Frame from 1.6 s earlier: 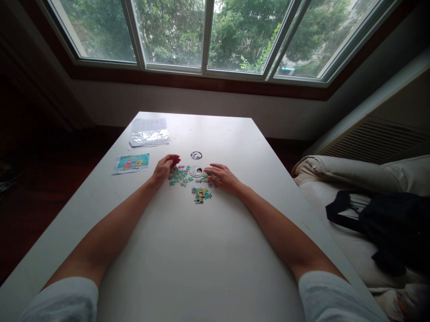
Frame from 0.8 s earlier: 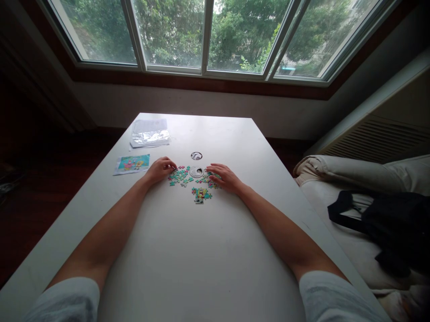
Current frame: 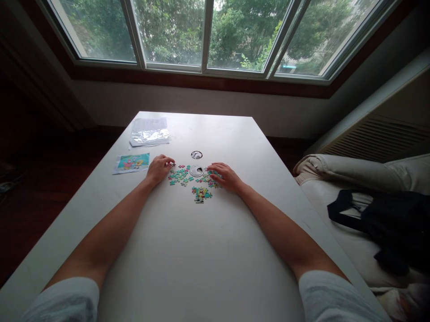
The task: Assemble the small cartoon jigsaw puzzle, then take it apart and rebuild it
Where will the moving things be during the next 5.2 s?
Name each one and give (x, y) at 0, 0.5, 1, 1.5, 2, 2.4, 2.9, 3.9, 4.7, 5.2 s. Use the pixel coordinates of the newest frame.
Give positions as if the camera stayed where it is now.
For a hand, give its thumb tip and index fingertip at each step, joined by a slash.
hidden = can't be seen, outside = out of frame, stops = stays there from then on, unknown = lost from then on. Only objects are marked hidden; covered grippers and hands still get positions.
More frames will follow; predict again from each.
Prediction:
small colorful jigsaw piece: (173, 165) (171, 165) (171, 166) (192, 183) (193, 191) (191, 190) (193, 193) stops
left hand: (170, 165)/(175, 163) (173, 166)/(173, 165) (172, 167)/(171, 164) (190, 184)/(190, 182) (192, 192)/(194, 192) (187, 187)/(193, 187) (190, 191)/(194, 193) (192, 193)/(189, 193) (195, 194)/(195, 190) (194, 194)/(192, 194)
right hand: (211, 176)/(206, 170) (211, 176)/(206, 170) (210, 177)/(206, 170) (210, 177)/(206, 170) (210, 178)/(206, 170) (210, 175)/(207, 173) (213, 173)/(210, 172) (203, 191)/(211, 188) (201, 194)/(208, 190) (201, 195)/(210, 190)

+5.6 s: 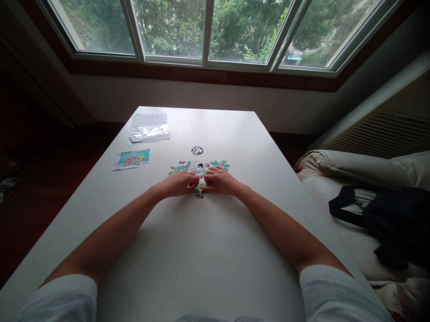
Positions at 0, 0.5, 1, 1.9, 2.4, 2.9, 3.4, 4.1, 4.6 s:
left hand: (195, 189)/(194, 189) (193, 188)/(193, 191) (195, 187)/(193, 189) (168, 164)/(169, 165) (173, 175)/(176, 178) (176, 169)/(177, 170) (183, 181)/(186, 182) stops
right hand: (202, 190)/(210, 186) (202, 190)/(210, 186) (202, 190)/(211, 186) (201, 190)/(211, 186) (201, 191)/(208, 185) (205, 179)/(209, 180) stops

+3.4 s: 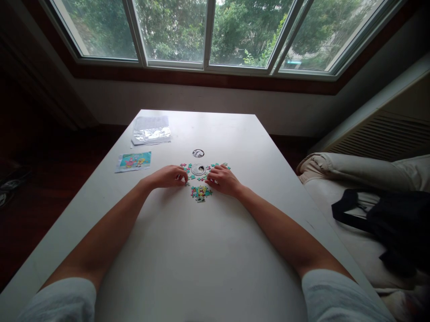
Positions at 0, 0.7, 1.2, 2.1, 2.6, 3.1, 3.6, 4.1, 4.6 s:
small teal jigsaw piece: (187, 183) (185, 186) (186, 182) (190, 177) (194, 193) (195, 197) stops
left hand: (184, 183)/(187, 184) (183, 187)/(185, 185) (183, 185)/(185, 184) (189, 177)/(190, 181) (190, 194)/(189, 196) (195, 201)/(195, 202) (195, 201)/(194, 196) stops
right hand: (206, 181)/(210, 182) (205, 182)/(209, 183) (205, 182)/(210, 183) (203, 191)/(206, 186) (201, 196)/(204, 188) stops

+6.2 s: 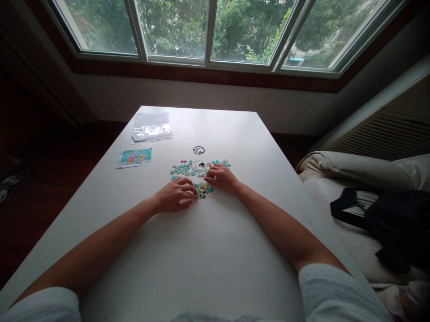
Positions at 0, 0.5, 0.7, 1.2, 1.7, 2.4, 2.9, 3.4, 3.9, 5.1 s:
left hand: (193, 202)/(199, 202) (192, 203)/(198, 204) (192, 204)/(195, 206) (182, 182)/(187, 174) (186, 186)/(189, 174) (184, 184)/(187, 173) (183, 183)/(187, 173) (182, 181)/(184, 170) (189, 195)/(195, 192) (192, 198)/(199, 195)
right hand: (204, 179)/(210, 181) (209, 171)/(215, 177) (214, 166)/(218, 173) (223, 166)/(222, 167) (220, 178)/(218, 177) (222, 180)/(218, 178) (221, 166)/(219, 167) (222, 165)/(214, 162) (222, 167)/(218, 163) (222, 169)/(218, 168)

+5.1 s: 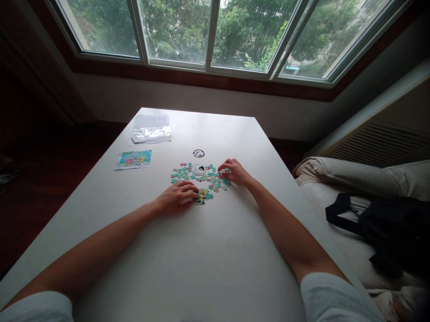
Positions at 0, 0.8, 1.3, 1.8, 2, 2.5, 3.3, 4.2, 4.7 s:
small pink and teal jigsaw piece: (220, 174) (222, 172) (222, 170) (223, 170) (223, 170) (215, 171) (206, 174) (200, 185) (199, 187)
left hand: (192, 202)/(200, 199) (193, 202)/(200, 199) (193, 202)/(200, 199) (193, 202)/(200, 199) (193, 202)/(200, 199) (193, 204)/(202, 201) (192, 209)/(201, 207) stops
right hand: (223, 173)/(218, 171) (221, 173)/(221, 171) (221, 172)/(219, 170) (221, 173)/(221, 170) (222, 172)/(220, 170) (216, 171)/(214, 170) (207, 176)/(207, 175) (203, 184)/(202, 184) (201, 186)/(201, 186)

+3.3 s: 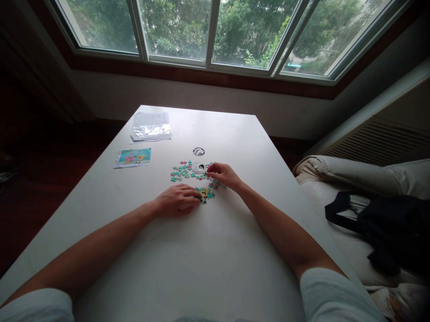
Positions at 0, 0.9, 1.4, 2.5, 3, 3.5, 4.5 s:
small pink and teal jigsaw piece: (206, 173) (200, 183) (199, 185) (199, 187) hidden hidden hidden
right hand: (207, 175)/(207, 173) (203, 182)/(202, 182) (201, 184)/(201, 184) (199, 184)/(201, 184) (210, 170)/(210, 171) (218, 180)/(214, 178) (217, 183)/(214, 180)

